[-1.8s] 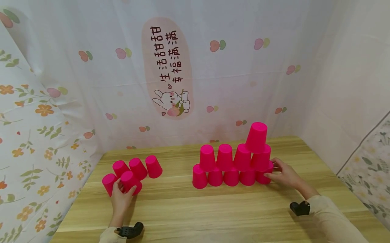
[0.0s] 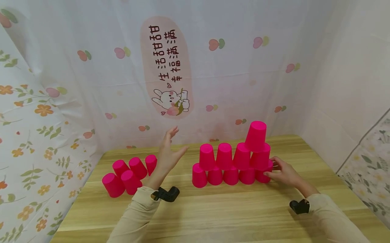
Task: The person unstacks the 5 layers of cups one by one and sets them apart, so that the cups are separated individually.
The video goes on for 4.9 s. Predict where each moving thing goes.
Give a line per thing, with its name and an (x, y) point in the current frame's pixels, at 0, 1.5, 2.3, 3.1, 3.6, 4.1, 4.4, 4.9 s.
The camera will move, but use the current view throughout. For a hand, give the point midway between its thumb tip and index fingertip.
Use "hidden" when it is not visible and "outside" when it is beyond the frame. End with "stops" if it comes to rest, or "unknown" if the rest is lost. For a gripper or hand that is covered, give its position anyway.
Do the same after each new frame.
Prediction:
pink plastic cup: (256, 136) (256, 135) (257, 136) (240, 131) (215, 139) (179, 148) (163, 161) (152, 169)
left hand: (184, 137) (261, 130) (260, 134) (244, 129) (218, 138) (181, 147) (164, 159) (152, 171)

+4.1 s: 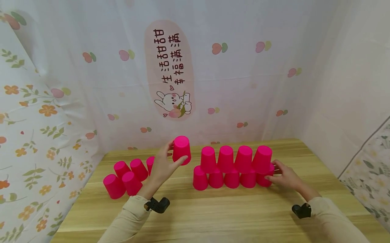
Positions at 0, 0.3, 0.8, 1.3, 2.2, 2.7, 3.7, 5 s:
pink plastic cup: (182, 150) (165, 163) (154, 171) (151, 178) stops
left hand: (183, 149) (166, 160) (154, 172) (151, 178) (148, 172) (156, 157) (203, 148) (203, 156)

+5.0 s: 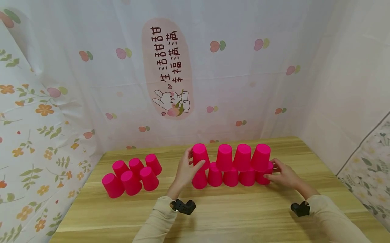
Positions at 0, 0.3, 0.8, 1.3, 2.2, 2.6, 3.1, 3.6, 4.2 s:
pink plastic cup: (200, 157) (186, 158) (148, 165) (114, 182) (102, 204) stops
left hand: (201, 154) (187, 156) (148, 163) (113, 181) (97, 203) (98, 202) (99, 203) (96, 189) (150, 163)

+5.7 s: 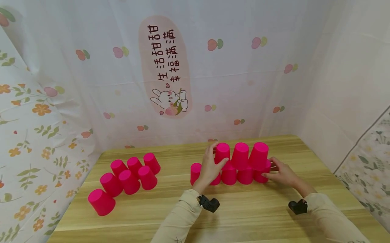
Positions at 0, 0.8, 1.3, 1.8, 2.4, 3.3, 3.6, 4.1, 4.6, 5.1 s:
pink plastic cup: (222, 155) (204, 155) (170, 165) (135, 181) (120, 195) (117, 199) (114, 198) stops
left hand: (225, 151) (207, 150) (170, 161) (133, 177) (119, 191) (117, 193) (119, 184) (147, 162) (189, 152) (226, 148)

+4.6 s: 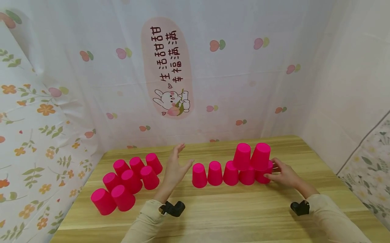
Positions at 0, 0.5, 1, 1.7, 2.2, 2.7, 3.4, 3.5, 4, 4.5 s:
pink plastic cup: (242, 156) (242, 156) (242, 155) (242, 155) (224, 148) (190, 161) (146, 186) (145, 189) (144, 193) (142, 194)
left hand: (191, 152) (228, 149) (246, 151) (246, 152) (228, 144) (194, 156) (146, 183) (145, 186) (144, 190) (140, 191)

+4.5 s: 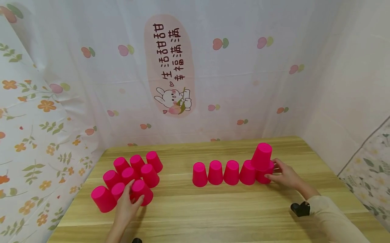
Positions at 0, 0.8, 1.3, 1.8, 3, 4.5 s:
pink plastic cup: (262, 156) (262, 156) (262, 156) (262, 156) (263, 155) (216, 137)
left hand: (140, 189) (143, 176) (186, 159) (229, 146) (268, 150) (218, 133)

